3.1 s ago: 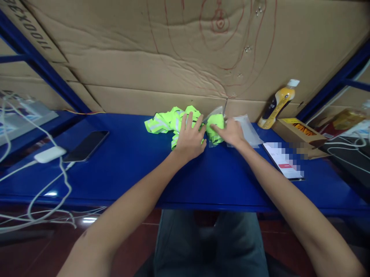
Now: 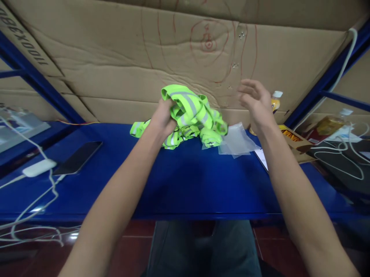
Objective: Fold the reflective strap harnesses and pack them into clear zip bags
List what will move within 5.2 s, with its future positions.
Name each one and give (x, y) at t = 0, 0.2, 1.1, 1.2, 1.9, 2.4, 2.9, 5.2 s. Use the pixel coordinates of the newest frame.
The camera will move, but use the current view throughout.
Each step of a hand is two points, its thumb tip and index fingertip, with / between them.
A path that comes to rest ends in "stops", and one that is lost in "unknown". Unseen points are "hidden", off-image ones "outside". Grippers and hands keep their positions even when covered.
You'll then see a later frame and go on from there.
neon green reflective strap harness: (192, 110) (203, 112) (211, 122) (209, 123) (203, 125) (206, 124) (213, 128) (195, 109)
right hand: (237, 95)/(237, 83) (207, 102)/(211, 100) (207, 88)/(202, 83) (204, 90)/(200, 83) (208, 112)/(215, 110) (210, 102)/(216, 107) (214, 99)/(221, 106) (348, 81)/(332, 96)

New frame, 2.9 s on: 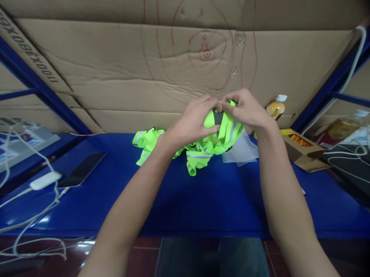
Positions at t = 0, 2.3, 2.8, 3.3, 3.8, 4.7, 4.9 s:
neon green reflective strap harness: (214, 137) (197, 117) (195, 129) (192, 150) (204, 142) stops
right hand: (213, 108)/(221, 114) (361, 81)/(343, 99) unknown

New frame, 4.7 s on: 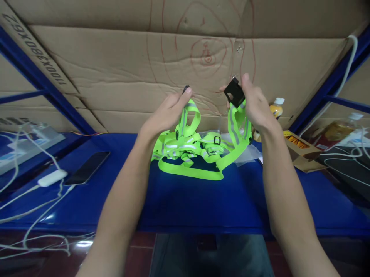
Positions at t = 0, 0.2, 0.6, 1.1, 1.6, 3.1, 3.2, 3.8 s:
neon green reflective strap harness: (207, 145) (206, 145) (201, 143) (201, 144) (200, 145) (197, 136) (199, 136) (204, 142)
right hand: (238, 72)/(220, 98) (220, 103)/(221, 101) (207, 129)/(206, 111) (207, 130)/(206, 112) (202, 131)/(202, 112) (208, 116)/(203, 95) (211, 119)/(205, 98) (198, 113)/(219, 115)

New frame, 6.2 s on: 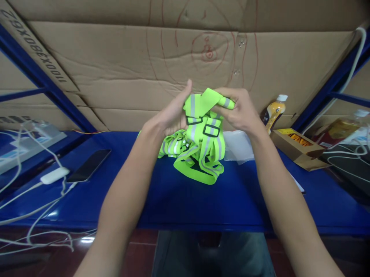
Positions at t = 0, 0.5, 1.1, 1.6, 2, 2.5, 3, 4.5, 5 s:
neon green reflective strap harness: (205, 131) (200, 131) (205, 139) (202, 132) (205, 132) (199, 125) (205, 126) (197, 125) (197, 118)
left hand: (200, 82)/(209, 109) (206, 107)/(201, 104) (224, 112)/(214, 120) (213, 122)/(206, 117) (215, 110)/(206, 111) (201, 110)/(198, 105) (211, 108)/(212, 103) (199, 85)/(205, 105) (204, 94)/(201, 108)
right hand: (204, 110)/(204, 104) (201, 118)/(195, 101) (207, 94)/(220, 113) (198, 102)/(207, 109) (212, 124)/(221, 120) (201, 117)/(192, 100) (210, 121)/(210, 111) (199, 122)/(196, 104) (200, 119)/(196, 106)

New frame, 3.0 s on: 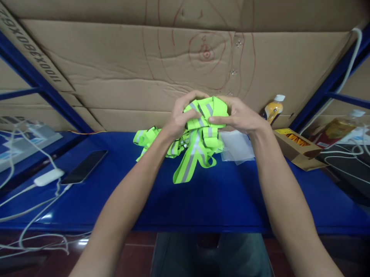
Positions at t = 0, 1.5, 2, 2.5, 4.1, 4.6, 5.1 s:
neon green reflective strap harness: (202, 127) (195, 125) (194, 119) (211, 114) (206, 149) (205, 150) (247, 128)
left hand: (208, 109)/(209, 103) (196, 85)/(202, 105) (202, 94)/(199, 108) (218, 121)/(209, 102) (216, 146)/(210, 138) (207, 140)/(210, 136) (219, 118)/(220, 124)
right hand: (207, 121)/(207, 111) (196, 123)/(194, 105) (197, 120)/(193, 107) (210, 123)/(209, 107) (215, 137)/(209, 130) (200, 152)/(207, 137) (246, 122)/(250, 120)

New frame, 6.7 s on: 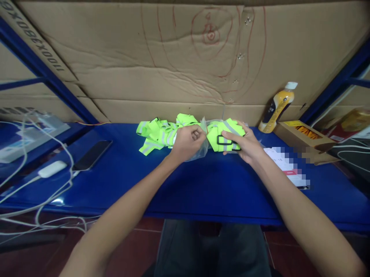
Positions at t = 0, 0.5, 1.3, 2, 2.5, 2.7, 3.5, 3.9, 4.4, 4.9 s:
neon green reflective strap harness: (225, 135) (230, 136) (223, 136) (214, 141) (213, 139) (212, 142) (202, 142) (203, 167) (207, 139) (210, 138)
clear zip bag: (195, 145) (197, 148) (196, 147) (185, 149) (184, 149) (187, 149) (205, 147) (209, 165) (207, 136) (205, 135)
left hand: (205, 137)/(202, 142) (212, 145)/(209, 150) (219, 151)/(214, 134) (215, 158)/(213, 125) (213, 150)/(209, 119) (214, 155)/(215, 125) (230, 160)/(228, 126) (212, 165)/(200, 163) (214, 136)/(210, 129) (216, 128)/(208, 125)
right hand: (222, 132)/(227, 122) (223, 131)/(230, 121) (214, 132)/(222, 125) (206, 148)/(209, 137) (206, 146)/(210, 135) (209, 154)/(215, 149) (205, 152)/(213, 147) (216, 167)/(205, 155) (214, 131)/(214, 130) (209, 122)/(213, 128)

